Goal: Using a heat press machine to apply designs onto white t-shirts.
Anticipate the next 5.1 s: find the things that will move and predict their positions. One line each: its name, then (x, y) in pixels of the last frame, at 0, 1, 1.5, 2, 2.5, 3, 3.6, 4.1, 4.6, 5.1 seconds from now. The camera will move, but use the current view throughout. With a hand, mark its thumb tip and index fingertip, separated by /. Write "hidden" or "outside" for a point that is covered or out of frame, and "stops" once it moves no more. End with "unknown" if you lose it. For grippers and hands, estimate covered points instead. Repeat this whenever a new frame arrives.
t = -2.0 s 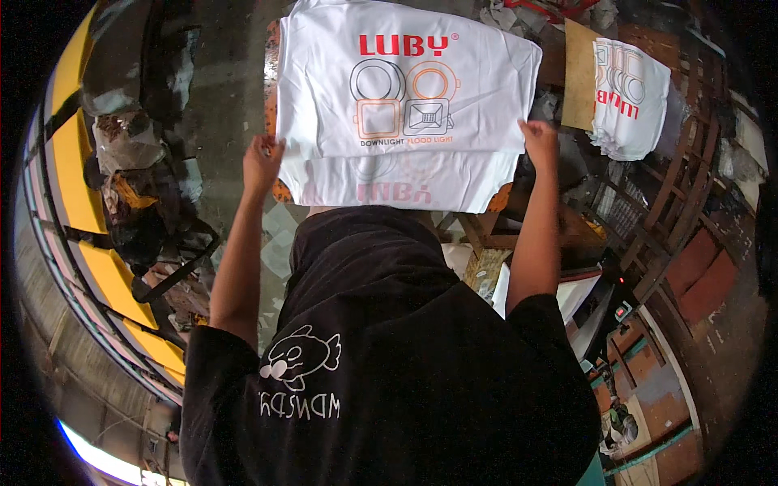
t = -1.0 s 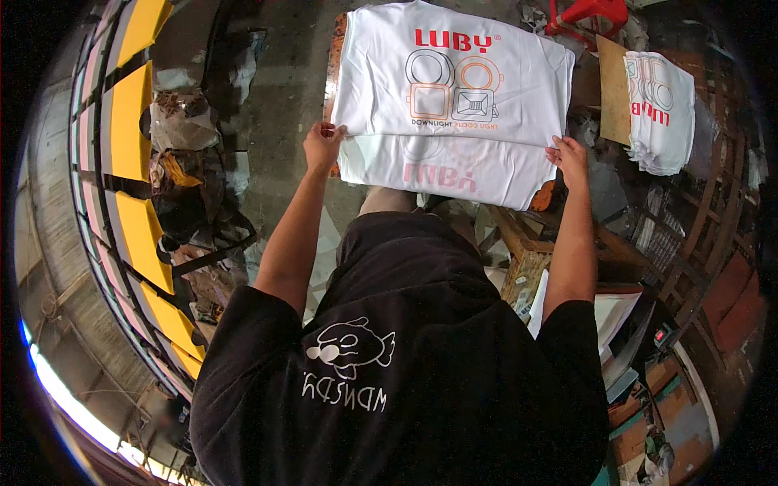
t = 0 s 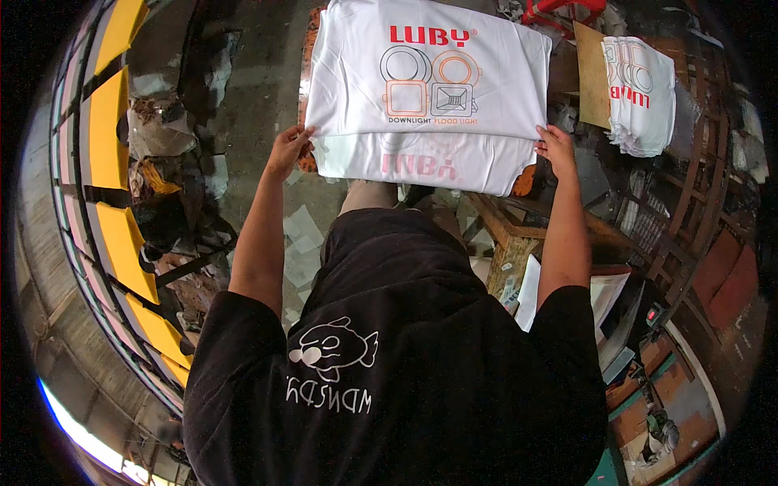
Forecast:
white LUBY t-shirt with bold print: (428, 73) (431, 81) (434, 62) outside outside outside (428, 90) stops
white t-shirt with faint reversed print: (421, 162) (421, 162) (421, 162) (421, 162) (421, 162) (421, 162) (421, 162) (416, 170) (418, 191) (424, 196)
left hand: (311, 129)/(312, 135) (309, 137)/(306, 146) (287, 97)/(290, 102) outside unknown
right hand: (537, 129)/(541, 131) (539, 141)/(543, 145) (564, 101)/(571, 89) (680, 39)/(685, 37) (717, 74)/(720, 77) (676, 80)/(678, 79) (525, 168)/(531, 170) (474, 186)/(487, 181) (468, 220)/(468, 211) (491, 210)/(492, 206)

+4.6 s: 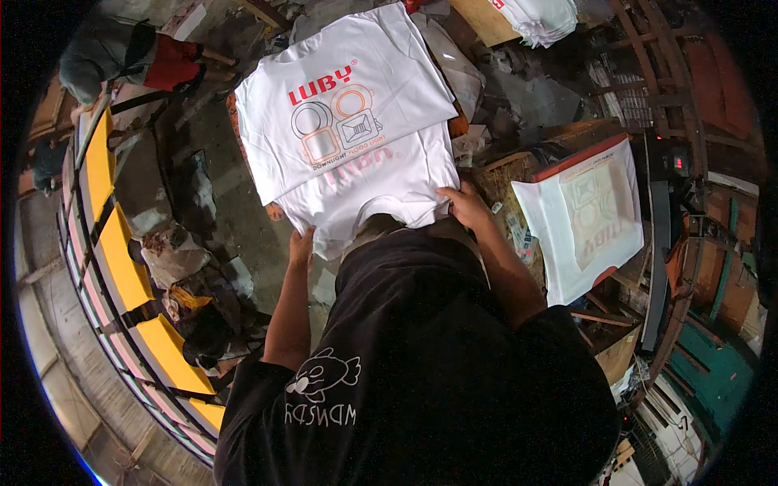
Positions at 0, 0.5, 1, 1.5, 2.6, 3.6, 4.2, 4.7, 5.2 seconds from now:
white t-shirt with faint reversed print: (371, 186) (366, 185) (365, 176) (372, 185) (418, 146) stops
black heat press lid with lever handle: (659, 243) (659, 243) (659, 243) (659, 243) (659, 243) (647, 227) (616, 224) (603, 213) (606, 181)
left hand: (312, 226)/(311, 223) (286, 213)/(298, 209) (281, 206)/(289, 204) (306, 225)/(306, 229) (345, 213)/(344, 213) (366, 198)/(366, 197) (415, 173)/(409, 174) (401, 152)/(398, 149) (614, 299)/(640, 272)
right hand: (440, 190)/(441, 185) (448, 166)/(450, 163) (445, 155)/(447, 150) (441, 185)/(452, 183) (442, 242)/(442, 234) unknown

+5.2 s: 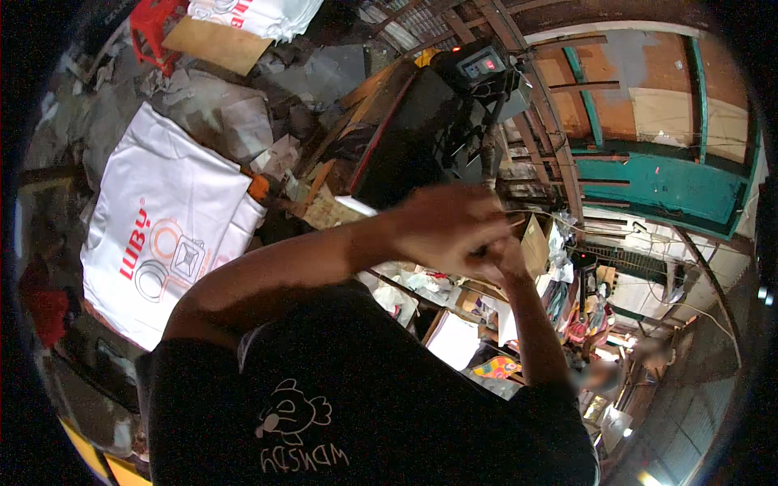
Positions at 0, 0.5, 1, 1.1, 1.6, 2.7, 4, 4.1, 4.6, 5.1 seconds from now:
black heat press lid with lever handle: (419, 140) (435, 152) (446, 158) (451, 163) (452, 174) (477, 200) stops
translucent transfer sheet: hidden hidden hidden hidden hidden (433, 383) (433, 381) (433, 379) (436, 368) (451, 352)
left hand: (482, 272)/(495, 233) (486, 291)/(523, 267) (436, 282)/(460, 263) (433, 270)/(460, 252) (397, 311)/(421, 298) (411, 385)/(412, 378) (420, 369)/(417, 363) (424, 366)/(421, 359) (452, 350)/(448, 343) (475, 335)/(471, 330)
right hand: (459, 256)/(475, 241) (431, 273)/(430, 253) (403, 254)/(401, 231) (392, 235)/(394, 212) (384, 244)/(406, 229) (394, 395)/(385, 392) (390, 402)/(383, 397) stops

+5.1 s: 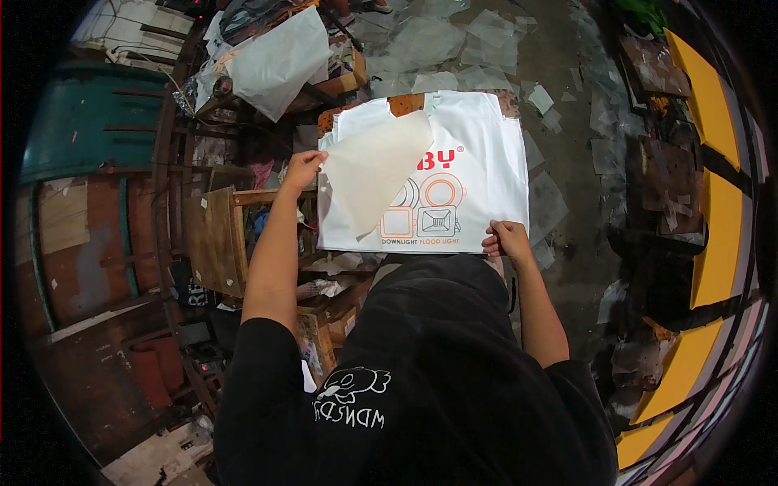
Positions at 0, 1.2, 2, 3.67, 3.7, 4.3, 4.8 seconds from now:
translucent transfer sheet: (371, 168) (190, 185) (200, 255) hidden hidden (202, 234) (204, 233)
left hand: (326, 154)/(328, 157) (146, 225)/(153, 212) (235, 237)/(227, 232) (219, 245)/(201, 243) (217, 246)/(199, 244) (222, 240)/(206, 236) (228, 231)/(213, 225)
right hand: (494, 221)/(489, 233) (503, 217)/(500, 228) (495, 217)/(499, 224) (423, 230)/(435, 194) (422, 227)/(436, 191) (390, 189)/(410, 155) (373, 221)/(385, 187)

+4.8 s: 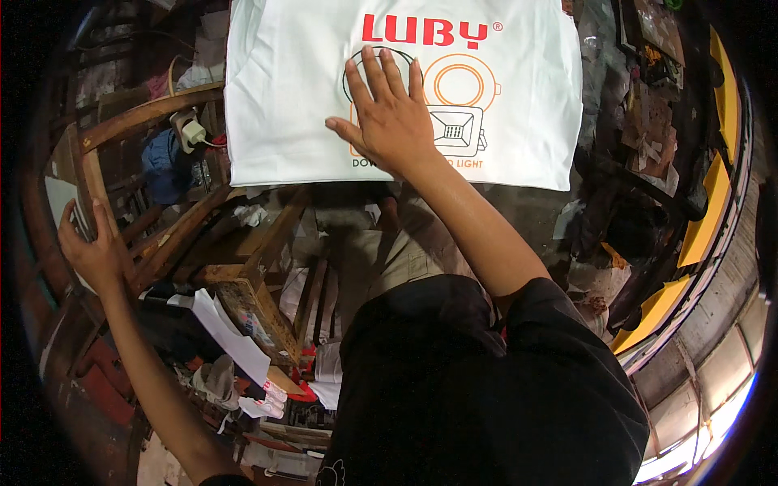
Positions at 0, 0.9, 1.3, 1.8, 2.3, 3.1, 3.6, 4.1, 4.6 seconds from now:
black heat press lid with lever handle: (180, 320) (180, 320) (180, 320) (180, 320) (180, 320) (180, 324) (191, 296) (190, 308) (188, 324)
translucent transfer sheet: (67, 219) (77, 240) stops
left hand: (93, 201)/(73, 199) (228, 196)/(206, 183) (337, 258)/(337, 254) (330, 331)/(332, 319) (221, 362)/(210, 356) (217, 337)/(218, 332) (235, 339)/(231, 336) stops
right hand: (331, 122)/(355, 63) (456, 190)/(473, 146) (445, 180)/(474, 131) (417, 179)/(444, 146) (252, 343)/(242, 331) (243, 383)/(233, 352) (246, 331)/(243, 316) (257, 354)/(248, 332) (247, 376)/(235, 348)

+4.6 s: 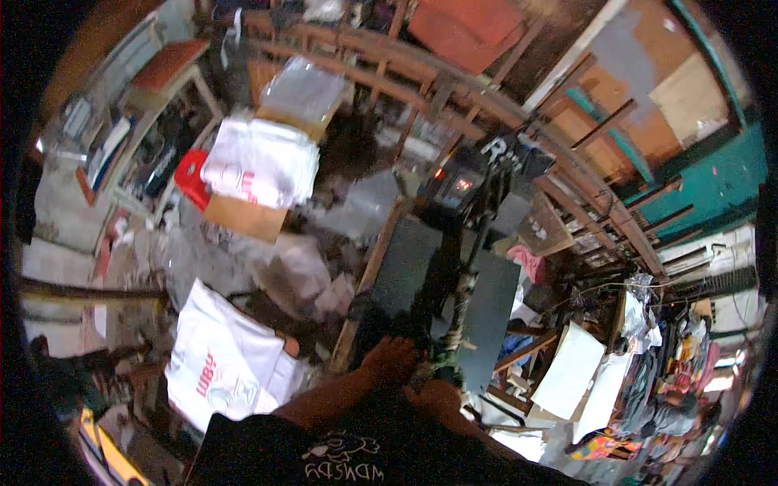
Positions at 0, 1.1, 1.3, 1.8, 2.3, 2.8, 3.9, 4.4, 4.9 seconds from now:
black heat press lid with lever handle: (444, 304) (460, 335) (483, 329) (488, 304) stops
orange cloth pad: hidden (437, 335) (460, 313) (486, 291) (464, 271) (358, 377) (423, 308) (452, 286) (461, 266)
left hand: (408, 360)/(414, 347) (443, 363)/(437, 343) (462, 355)/(454, 328) (503, 342)/(479, 313) (509, 306)/(497, 286) (350, 402)/(355, 377) (279, 418)/(281, 418) (295, 427)/(294, 427) (304, 427)/(301, 429)
right hand: (407, 390)/(429, 391) (529, 371)/(567, 341) (621, 366)/(655, 354) (448, 415)/(448, 411) (435, 413)/(440, 401) (446, 421)/(388, 394) (422, 329)/(426, 314) (440, 310)/(441, 299) (440, 289)/(442, 281)

